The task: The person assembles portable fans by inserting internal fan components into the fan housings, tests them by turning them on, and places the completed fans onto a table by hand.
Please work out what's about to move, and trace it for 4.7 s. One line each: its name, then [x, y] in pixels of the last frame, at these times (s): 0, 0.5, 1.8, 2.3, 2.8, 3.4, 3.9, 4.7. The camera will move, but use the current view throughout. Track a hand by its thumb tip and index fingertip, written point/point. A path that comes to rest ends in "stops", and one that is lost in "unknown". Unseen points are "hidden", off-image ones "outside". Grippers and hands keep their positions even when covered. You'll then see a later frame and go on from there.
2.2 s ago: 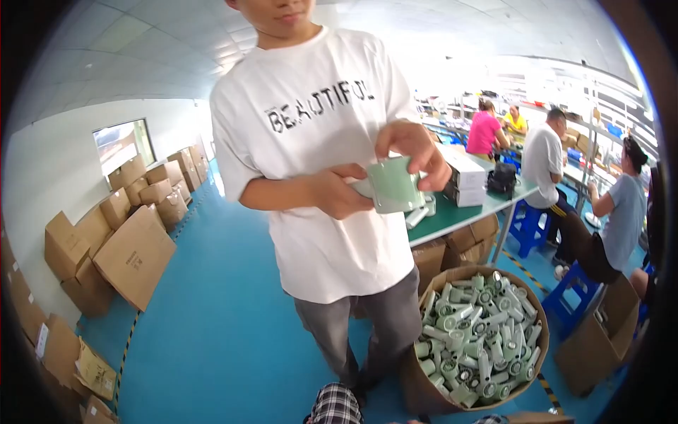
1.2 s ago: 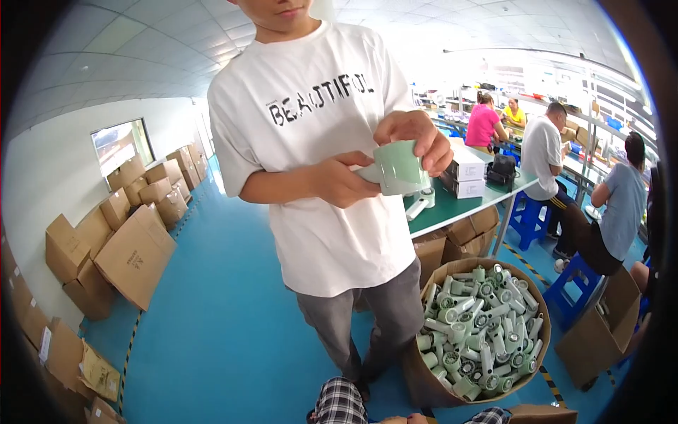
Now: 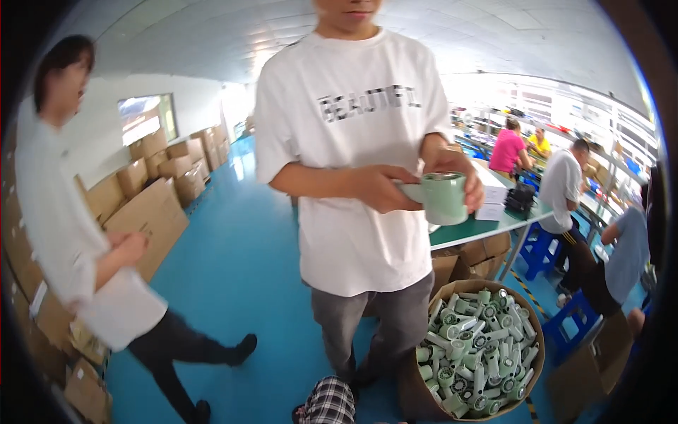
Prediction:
right hand: outside outside outside outside outside outside outside [397, 403]/[393, 403]

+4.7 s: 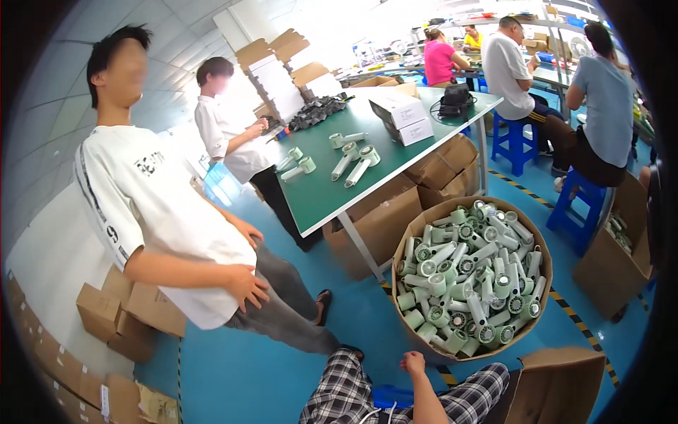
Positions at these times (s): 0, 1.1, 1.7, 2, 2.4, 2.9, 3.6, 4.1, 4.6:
mint green handheld fan: hidden hidden hidden hidden hidden [461, 341] [451, 339] [418, 338] [395, 324]
left hand: [299, 423]/[301, 420] outside outside [322, 411]/[327, 402] [357, 372]/[356, 367] [404, 389]/[407, 380] [386, 350]/[392, 347] [397, 362]/[400, 346] [385, 356]/[379, 335]
right hand: [406, 354]/[404, 355] [420, 351]/[416, 350] [423, 352]/[419, 351] [422, 350]/[419, 351] [428, 348]/[436, 340] [462, 344]/[473, 336] [464, 335]/[463, 324] [395, 353]/[405, 341] [388, 340]/[388, 324]

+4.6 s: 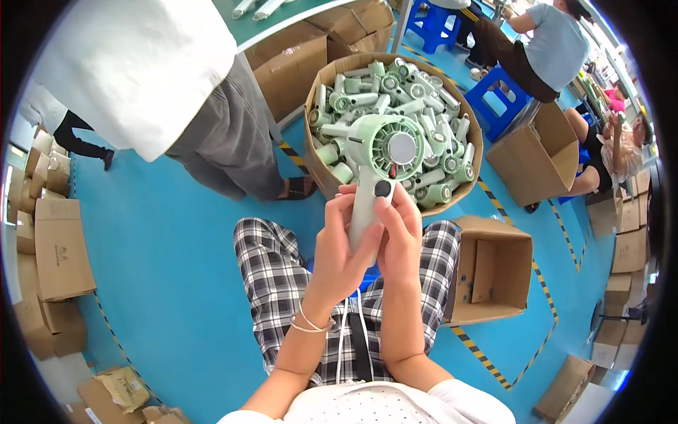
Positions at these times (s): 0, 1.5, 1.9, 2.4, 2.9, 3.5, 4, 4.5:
mint green handheld fan: [381, 173] [348, 211] [347, 210] [342, 216] [350, 220] [354, 220] [356, 228] [362, 201]
left hand: [378, 222]/[356, 193] [363, 210]/[332, 157] [361, 214]/[342, 187] [351, 215]/[336, 191] [369, 236]/[336, 174] [376, 238]/[325, 166] [380, 251]/[327, 173] [319, 241]/[313, 236]
right hand: [382, 196]/[368, 175] [352, 246]/[346, 204] [352, 251]/[345, 204] [348, 255]/[339, 214] [358, 258]/[351, 211] [359, 262]/[351, 214] [364, 268]/[353, 221] [360, 247]/[351, 205]

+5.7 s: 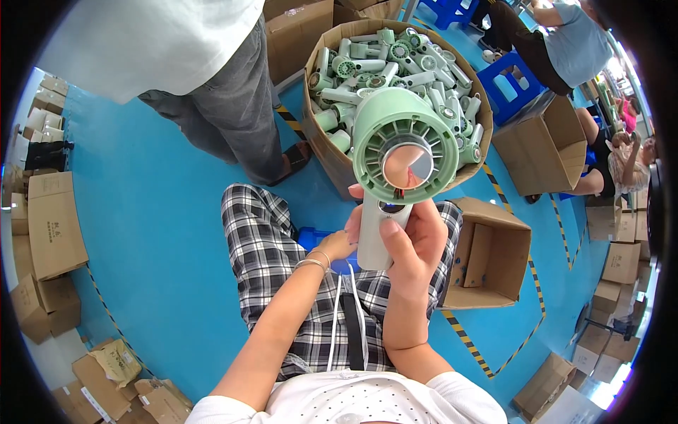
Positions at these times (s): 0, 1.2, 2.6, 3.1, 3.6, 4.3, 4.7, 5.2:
mint green handheld fan: [398, 175] [405, 177] [405, 177] [401, 167] [404, 145] [406, 155] [410, 168] [383, 164]
left hand: [358, 245]/[349, 237] [356, 246]/[349, 240] [356, 245]/[351, 236] [356, 246]/[352, 237] [359, 242]/[356, 234] [381, 226]/[354, 174] [375, 259]/[327, 208] [418, 263]/[321, 186]
right hand: [389, 219]/[384, 174] [392, 220]/[388, 174] [393, 221]/[387, 173] [382, 210]/[411, 157] [394, 167]/[397, 145] [388, 201]/[393, 157] [390, 212]/[397, 177] [378, 221]/[381, 170]

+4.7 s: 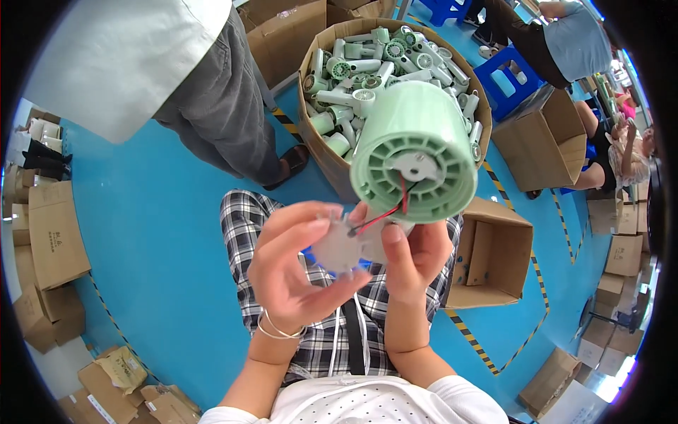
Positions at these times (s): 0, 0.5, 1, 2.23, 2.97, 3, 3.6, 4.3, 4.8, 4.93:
mint green handheld fan: [409, 175] [380, 171] [365, 170] [350, 182] [353, 187] [354, 187] [363, 192] [364, 190] [402, 191] [418, 189]
left hand: [373, 271]/[322, 222] [415, 278]/[313, 203] [388, 194]/[321, 178] [331, 194]/[327, 155] [352, 188]/[347, 139] [352, 190]/[349, 139] [368, 202]/[362, 149] [349, 179]/[355, 132] [223, 113]/[192, 117] [229, 124]/[198, 129]
right hand: [389, 222]/[396, 184] [376, 231]/[379, 177] [367, 227]/[374, 167] [351, 229]/[366, 166] [355, 235]/[357, 174] [357, 236]/[359, 174] [369, 244]/[369, 182] [368, 229]/[367, 173] [401, 233]/[391, 197] [413, 232]/[404, 192]

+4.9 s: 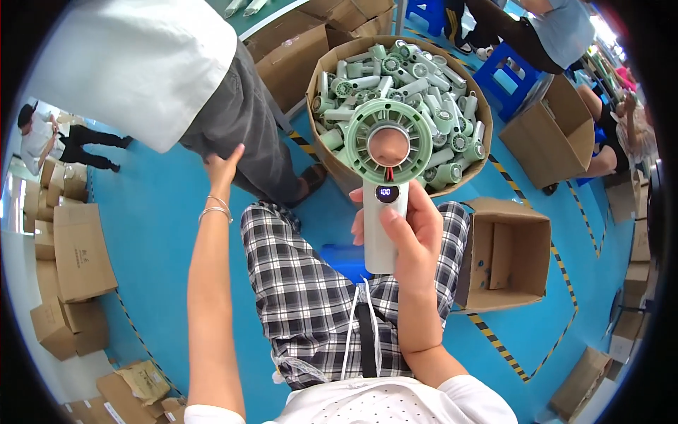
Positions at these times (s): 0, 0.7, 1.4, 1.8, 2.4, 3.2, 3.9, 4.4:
mint green handheld fan: [387, 172] [420, 165] [455, 160] [456, 148] [450, 153] [427, 153] stops
left hand: [242, 146]/[215, 153] [228, 174]/[228, 192] [207, 218]/[213, 229] [348, 261]/[349, 214] [447, 281]/[434, 179] [437, 283]/[425, 182] [443, 267]/[422, 173] [375, 223]/[368, 150]
right hand: [386, 209]/[377, 178] [414, 202]/[405, 169] [441, 192]/[437, 167] [446, 166]/[444, 152] [438, 168]/[436, 157] [416, 171]/[417, 157] [420, 169]/[421, 155] [420, 179]/[425, 165]

